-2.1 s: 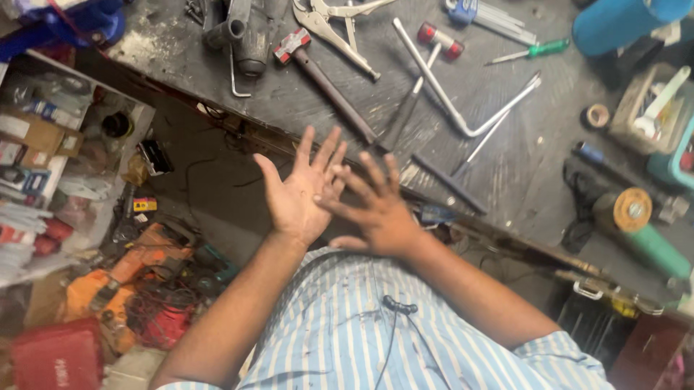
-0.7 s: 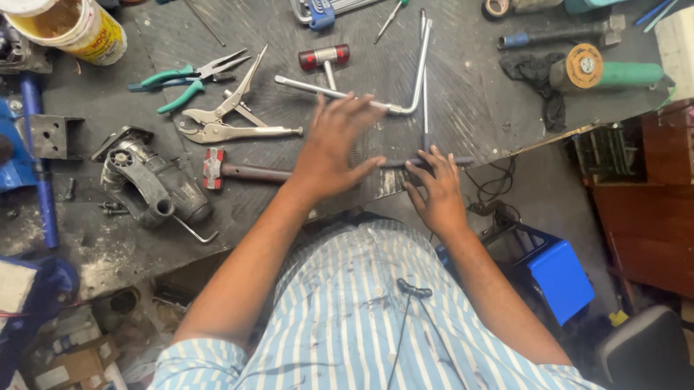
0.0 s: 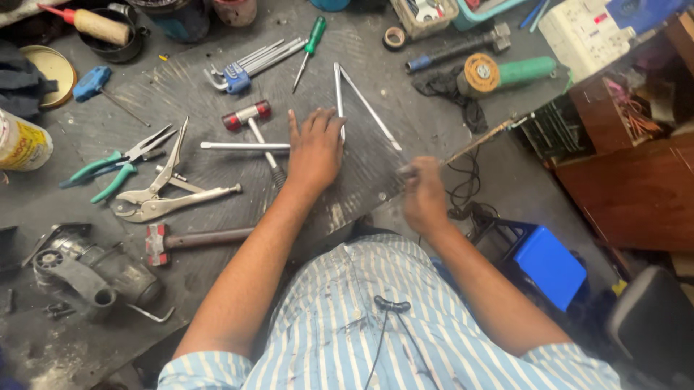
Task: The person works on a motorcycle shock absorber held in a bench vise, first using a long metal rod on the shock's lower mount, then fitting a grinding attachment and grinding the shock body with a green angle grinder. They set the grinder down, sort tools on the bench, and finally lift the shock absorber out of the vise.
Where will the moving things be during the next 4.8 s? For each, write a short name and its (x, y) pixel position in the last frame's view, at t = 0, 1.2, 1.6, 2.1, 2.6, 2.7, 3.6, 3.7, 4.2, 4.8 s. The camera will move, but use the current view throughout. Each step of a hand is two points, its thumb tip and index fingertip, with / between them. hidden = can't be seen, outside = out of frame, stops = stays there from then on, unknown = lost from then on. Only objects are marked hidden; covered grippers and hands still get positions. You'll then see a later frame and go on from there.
T-handle socket wrench: (382, 128) (548, 20) outside hidden hidden hidden hidden hidden hidden hidden
green angle grinder: (506, 73) (506, 73) (506, 73) (506, 73) (506, 73) (506, 73) (580, 150) (600, 169) (681, 237) (657, 232)
left hand: (340, 143)/(342, 119) outside outside (387, 39)/(376, 42) (388, 112)/(379, 111) (398, 134)/(391, 132) (527, 217)/(527, 144) (533, 233)/(545, 171) (454, 237)/(447, 221) outside
right hand: (407, 177)/(408, 168) (606, 50)/(592, 61) outside unknown

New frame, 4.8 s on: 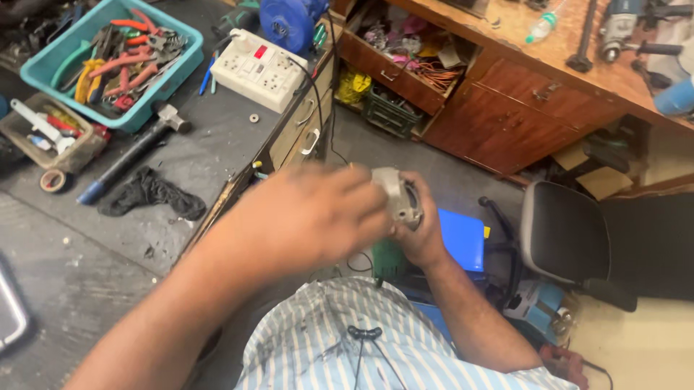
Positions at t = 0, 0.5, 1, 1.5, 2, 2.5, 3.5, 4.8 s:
green angle grinder: (393, 217) (432, 166) (437, 149) (453, 139) (462, 141) (472, 135) (387, 115) (241, 126)
left hand: (352, 233)/(358, 222) (369, 215)/(371, 230) (352, 222)/(362, 221) (353, 199)/(351, 200) (360, 204)/(364, 214) (376, 246)/(384, 241) (367, 275)/(367, 266) (198, 185)/(201, 179)
right hand: (387, 231)/(398, 176) (436, 166)/(463, 129) (441, 136)/(469, 102) (430, 148)/(479, 117) (429, 152)/(488, 117) (457, 143)/(514, 100) (389, 123)/(451, 85) (238, 140)/(316, 75)

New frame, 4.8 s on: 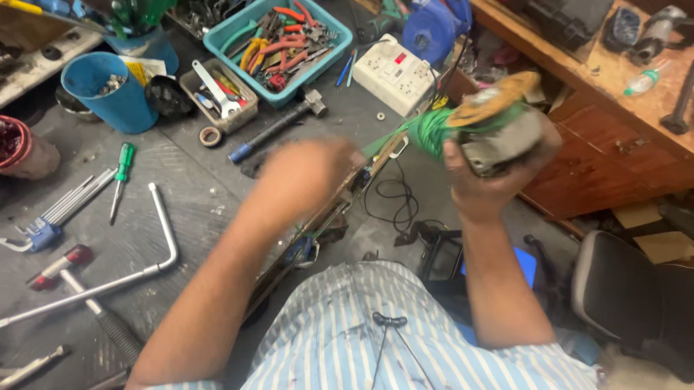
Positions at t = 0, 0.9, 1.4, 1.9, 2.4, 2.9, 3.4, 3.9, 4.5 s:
green angle grinder: (472, 128) (437, 18) outside (419, 29) (321, 10) (335, 12) (335, 12) hidden hidden
L-shaped chrome socket wrench: (125, 282) (125, 282) (125, 282) (125, 282) (125, 282) (125, 282) (125, 282) (123, 278) (192, 279)
left hand: (348, 168)/(346, 164) (308, 62)/(308, 54) (358, 70)/(349, 80) (392, 65)/(418, 74) (332, 4)/(297, 18) (346, 54)/(341, 47) (268, 230)/(272, 191) (212, 376)/(204, 366) (21, 337)/(14, 341)
right hand: (462, 139)/(543, 97) outside outside outside (405, 16)/outside (387, 74)/(391, 53) (293, 229)/(249, 203) (178, 259)/(167, 243) (255, 267)/(261, 249)

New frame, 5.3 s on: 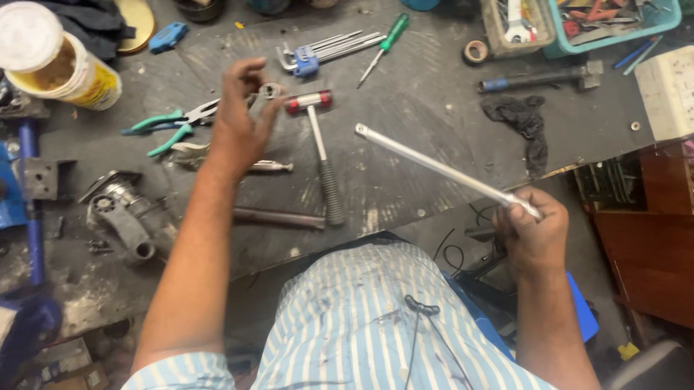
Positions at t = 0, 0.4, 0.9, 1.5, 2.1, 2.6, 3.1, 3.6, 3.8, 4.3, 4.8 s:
L-shaped chrome socket wrench: (466, 180) (397, 223) (328, 262) (309, 271) (395, 192) (414, 189) (438, 175) (389, 227) (448, 216) (523, 205) (503, 93)
small metal socket: (270, 92) (299, 182) (247, 260) (257, 271) (314, 150) (382, 129) (401, 125) (397, 153) (424, 156) (440, 151) (449, 40)
grey power tool gear housing: (130, 217) (130, 217) (130, 217) (130, 217) (130, 217) (108, 177) (132, 186) stops
left hand: (285, 103)/(261, 63) (318, 190)/(315, 166) (252, 228)/(256, 243) (278, 232)/(288, 247) (205, 228)/(153, 244) (191, 188)/(97, 189) (132, 244)/(127, 232) (179, 279)/(189, 220) (298, 265)/(300, 230) (329, 230)/(332, 207) (382, 208)/(380, 187)
right hand: (520, 204)/(514, 214) (494, 229)/(492, 230) (425, 226)/(437, 222) (419, 227)/(395, 193) (496, 204)/(489, 187) (479, 187)/(480, 162) (488, 173)/(495, 163) (442, 192)/(458, 205) (483, 193)/(501, 195) (551, 216)/(538, 212) (504, 165)/(493, 166)

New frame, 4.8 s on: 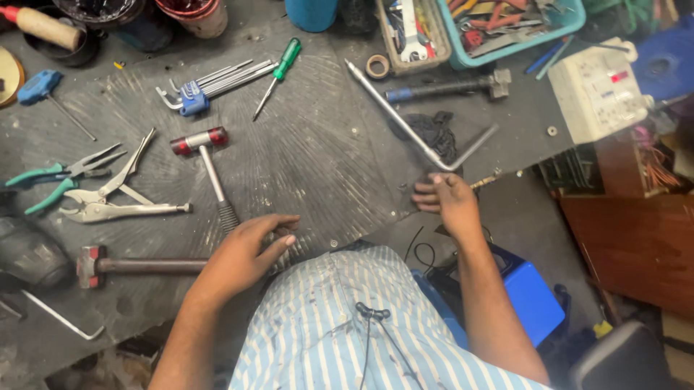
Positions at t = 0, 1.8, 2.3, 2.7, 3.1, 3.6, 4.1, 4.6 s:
hex key set in blue holder: (213, 88) (401, 138) (390, 139) stops
green-handled screwdriver: (278, 77) (278, 77) (278, 77) (278, 77) (323, 155) (433, 143) (381, 174) (381, 174)
long silver hex key: (63, 319) hidden (324, 185) (355, 112) stops
red-faced mallet with black grip: (216, 184) (216, 184) (216, 184) (207, 172) (239, 183) (343, 127) (357, 105) (456, 112)
right hand: (434, 176)/(426, 176) (398, 160)/(417, 139) (397, 150)/(407, 123) (358, 173)/(354, 150) (333, 167)/(329, 144) (429, 160)/(437, 136) (420, 152)/(433, 133) (494, 109)/(510, 85)

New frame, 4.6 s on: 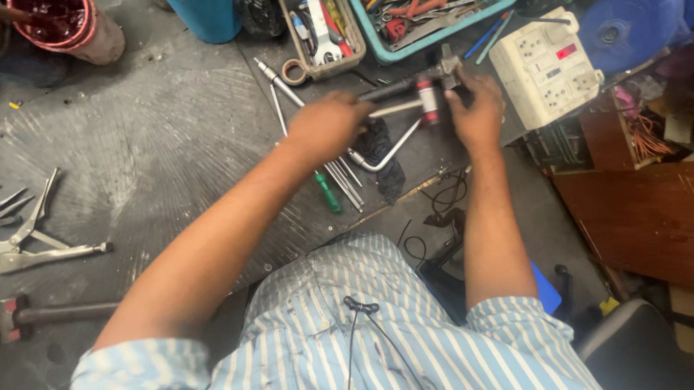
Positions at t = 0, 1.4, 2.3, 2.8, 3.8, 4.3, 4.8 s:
L-shaped chrome socket wrench: (363, 163) (336, 173) (308, 136) (322, 139) stops
small metal socket: (264, 67) (265, 52) (251, 56) (259, 59) stops
red-faced mallet with black grip: (385, 110) (392, 98) stops
black rag: (380, 154) (341, 148) (225, 148) stops
silver locking pliers: (38, 238) (38, 238) (38, 238) (62, 226) (195, 209) (249, 192) (425, 200)
teal-handled long-nose pliers: (11, 203) (11, 203) (11, 203) (11, 203) (34, 193) (36, 186) outside
left hand: (359, 131)/(370, 108) (320, 137)/(320, 126) (79, 242)/(64, 220) (91, 230)/(53, 192) (17, 207)/(2, 187) (28, 211)/(17, 179) outside
right hand: (446, 97)/(459, 69) (352, 192)/(369, 158) (309, 218)/(302, 209) (297, 233)/(287, 218) (247, 226)/(236, 189) (265, 210)/(276, 210) (421, 190)/(420, 187)

